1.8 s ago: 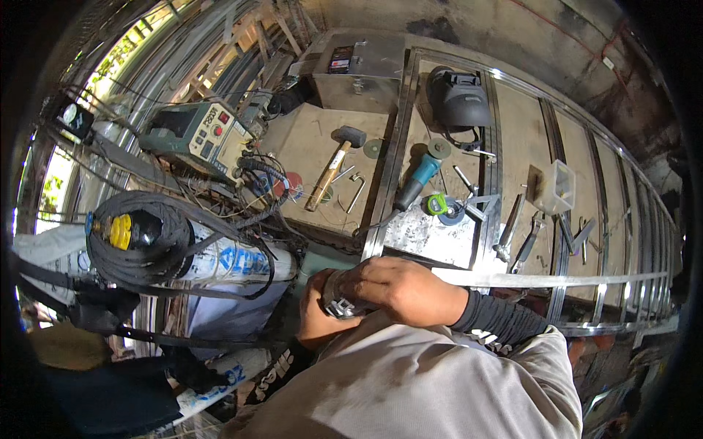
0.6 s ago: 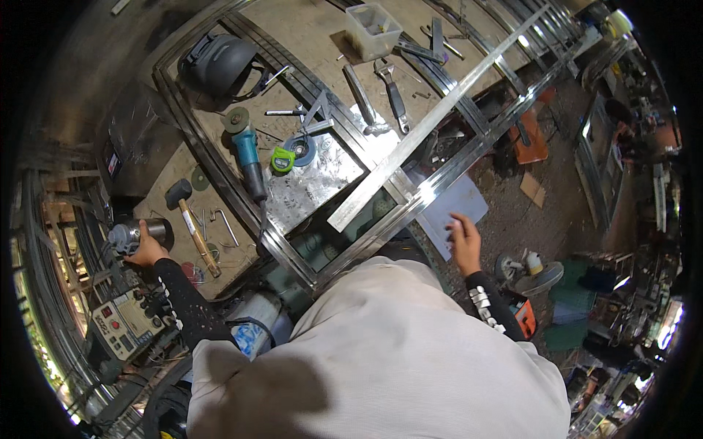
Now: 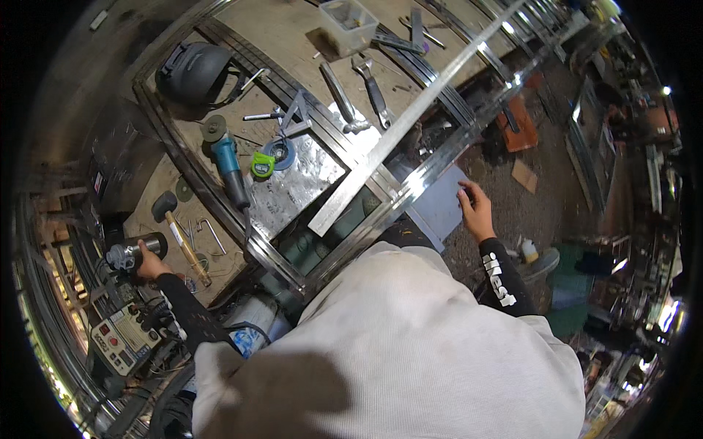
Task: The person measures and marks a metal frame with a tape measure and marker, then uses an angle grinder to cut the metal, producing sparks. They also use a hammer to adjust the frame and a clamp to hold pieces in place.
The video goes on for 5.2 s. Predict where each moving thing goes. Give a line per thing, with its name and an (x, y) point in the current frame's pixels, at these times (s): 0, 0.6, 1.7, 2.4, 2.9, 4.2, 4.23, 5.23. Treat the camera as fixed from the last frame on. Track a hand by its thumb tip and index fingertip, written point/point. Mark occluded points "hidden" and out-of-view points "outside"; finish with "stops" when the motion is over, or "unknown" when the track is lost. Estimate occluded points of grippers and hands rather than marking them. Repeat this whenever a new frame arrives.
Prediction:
green tape measure: (261, 166) (261, 166) (261, 166) (257, 173) (363, 192) (382, 179) (380, 178) (362, 167)
white marker pen: (260, 116) (260, 116) (248, 119) (287, 146) (346, 187) hidden hidden (349, 173)
long flat metal bar: (415, 113) (415, 113) (415, 113) (415, 113) (415, 113) (415, 113) (415, 113) (430, 91)
left hand: (141, 237)/(144, 258) (365, 343)/(364, 345) (398, 276)/(391, 275) (422, 295)/(421, 291) (356, 228)/(356, 217) (338, 233)/(346, 225) (336, 229)/(344, 221) (328, 217)/(337, 214)
right hand: (462, 191)/(461, 183) (409, 51)/(410, 47) (258, 128)/(257, 127) (261, 183)/(247, 166) (369, 202)/(344, 196) (386, 188)/(364, 178) (383, 188)/(361, 177) (355, 186)/(343, 180)

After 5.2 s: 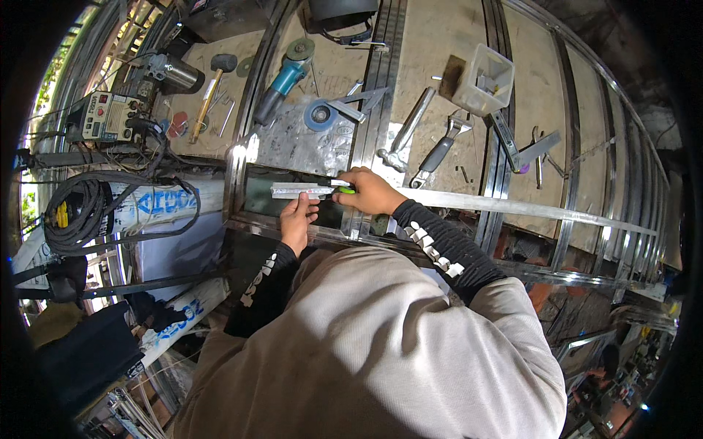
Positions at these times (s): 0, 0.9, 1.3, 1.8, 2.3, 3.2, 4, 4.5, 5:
green tape measure: (346, 190) (404, 111) (424, 84) (426, 82) (427, 83) (314, 187) (318, 200) (319, 194) (353, 195)
white marker pen: (338, 183) (415, 86) (406, 77) (409, 78) (410, 78) (304, 182) (305, 193) (317, 197) (342, 199)
long flat metal bar: (461, 201) (454, 199) (455, 198) (453, 198) (452, 198) (443, 201) (418, 201) (417, 201) (439, 202)
left hand: (303, 193)/(313, 199) (306, 196)/(319, 206) (306, 197)/(318, 205) (306, 197)/(318, 207) (306, 197)/(317, 206) (316, 199)/(325, 201) (286, 198)/(288, 187) (288, 187)/(293, 178) (295, 186)/(299, 181)
right hand: (337, 197)/(338, 182) (425, 98)/(431, 85) (417, 90)/(421, 79) (420, 89)/(422, 77) (422, 89)/(424, 77) (311, 193)/(311, 178) (316, 204)/(310, 185) (324, 208)/(319, 179) (350, 209)/(350, 193)

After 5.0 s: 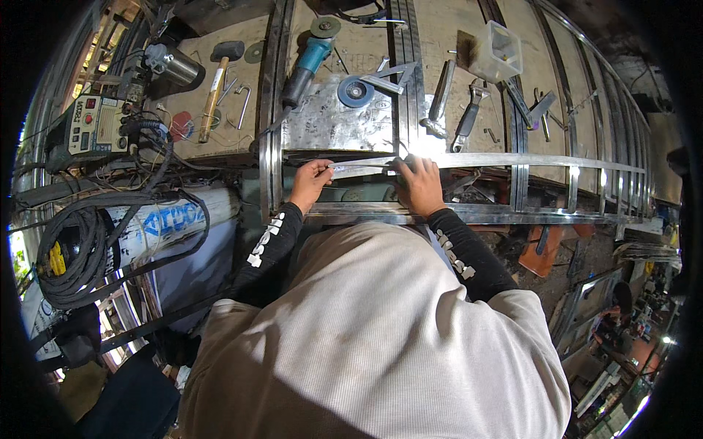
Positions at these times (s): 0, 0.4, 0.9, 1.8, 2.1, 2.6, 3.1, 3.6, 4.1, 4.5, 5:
green tape measure: (404, 166) (407, 163) (406, 163) (412, 165) (418, 169) stops
white marker pen: (392, 172) (398, 170) (400, 170) (399, 165) (383, 159) (383, 140) (368, 163) (370, 175) stops
long flat metal bar: (489, 160) (484, 160) (483, 158) (474, 157) (467, 158) (463, 158) stops
left hand: (332, 170)/(333, 164) (333, 170)/(334, 165) (335, 170)/(335, 164) (361, 168)/(363, 170) (361, 168)/(365, 168) (362, 167)/(370, 165) (367, 167)/(377, 169) (364, 170)/(375, 172) stops
right hand: (401, 182)/(401, 165) (406, 178)/(407, 160) (409, 178)/(408, 158) (407, 176)/(408, 155) (388, 157)/(374, 156) (382, 151)/(373, 151) (358, 166)/(357, 161) (355, 179)/(357, 174) stops

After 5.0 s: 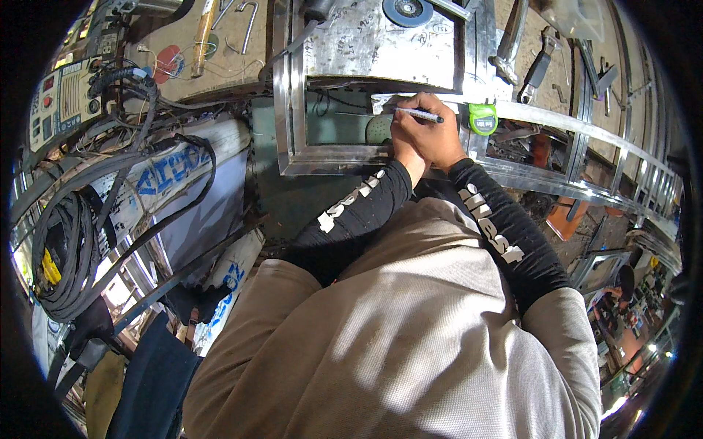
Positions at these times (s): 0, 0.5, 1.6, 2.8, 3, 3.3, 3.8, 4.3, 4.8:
green tape measure: (482, 119) (482, 117) (549, 61) (551, 69) stops
white marker pen: (420, 113) hidden hidden (493, 118) (512, 65) (460, 82) (457, 83) (459, 88) (463, 29)
metal triangle square: (450, 7) (450, 7) (450, 7) (494, 169) (470, 121) (424, 109) (417, 100) stops
long flat metal bar: (529, 114) (538, 116) (550, 120) (612, 159) (612, 159) (577, 136) (568, 130) (555, 116) (504, 96)
left hand: (410, 106)/(422, 110) (408, 102)/(417, 106) (406, 109)/(416, 117) (496, 185)/(479, 168) (460, 155)/(450, 153) (437, 128)/(426, 118) (419, 118)/(415, 107) stops
right hand: (401, 116)/(404, 110) (462, 133)/(483, 102) (536, 63)/(557, 58) (521, 156)/(502, 145) (494, 119)/(492, 92) (439, 91)/(441, 79) (428, 91)/(437, 95) (429, 90)/(441, 93) (446, 37)/(425, 27)

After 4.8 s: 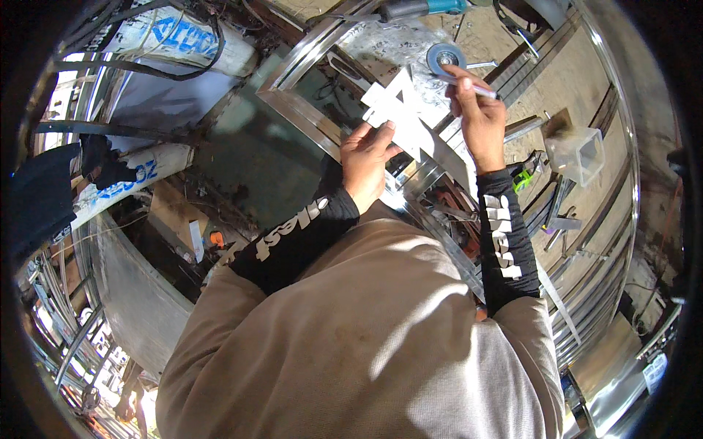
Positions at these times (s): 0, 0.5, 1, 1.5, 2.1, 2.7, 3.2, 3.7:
white marker pen: (472, 87) (384, 69) (387, 67) (411, 49) (500, 172) (521, 204) (511, 173) (483, 111)
metal triangle square: (399, 113) (393, 119) (394, 118) (398, 115) (385, 123) (499, 159) (525, 151) (523, 152)
long flat metal bar: (467, 176) (454, 171) (454, 170) (467, 178) (502, 220) stops
left hand: (388, 126)/(391, 121) (388, 125)/(389, 117) (388, 124)/(390, 116) (388, 125)/(391, 117) (384, 142)/(389, 137) (447, 166)/(446, 157) (387, 177)/(387, 166) (430, 122)/(436, 120)
right hand: (454, 81)/(447, 69) (367, 70)/(375, 75) (370, 69)/(380, 73) (394, 52)/(399, 54) (492, 156)/(488, 150) (512, 183)/(509, 182) (558, 174)/(556, 167) (481, 121)/(473, 102)

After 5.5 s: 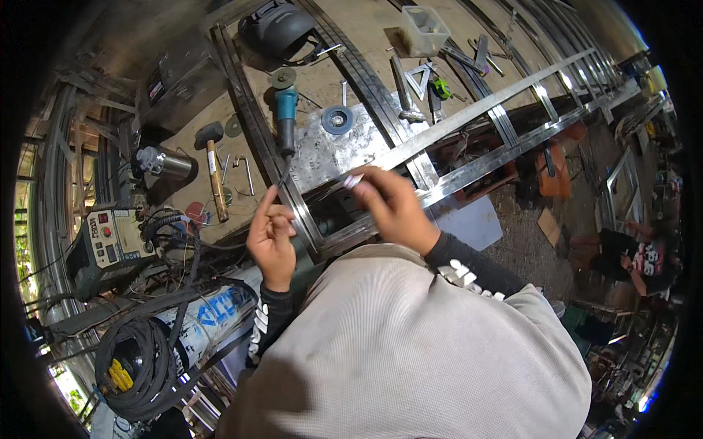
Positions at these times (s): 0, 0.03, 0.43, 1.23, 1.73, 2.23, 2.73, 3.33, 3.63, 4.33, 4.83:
white marker pen: (349, 182) (356, 170) (359, 98) (328, 77) (328, 77) (328, 77) (328, 77) (328, 77) (328, 77) (328, 77) hidden
silver locking pliers: (490, 58) (490, 58) (490, 58) (490, 58) (490, 58) (490, 58) (490, 58) (488, 53) (517, 49) (592, 228) (564, 333)
left hand: (300, 217)/(295, 206) (293, 214)/(289, 206) (319, 232)/(317, 229) (369, 148)/(367, 145) (427, 158)/(425, 153) (410, 222)/(407, 223) (366, 328)/(357, 329) (344, 335)/(336, 333) (278, 305)/(266, 299) (371, 155)/(381, 148) (451, 258)/(471, 244)
right hand: (359, 201)/(354, 192) (371, 181)/(365, 170) (372, 109)/(372, 92) (444, 150)/(439, 144) (475, 151)/(470, 145) (448, 82)/(448, 69) (476, 68)/(482, 64) (488, 71)/(491, 69) (520, 60)/(524, 64) (554, 204)/(566, 188) (529, 302)/(570, 282)

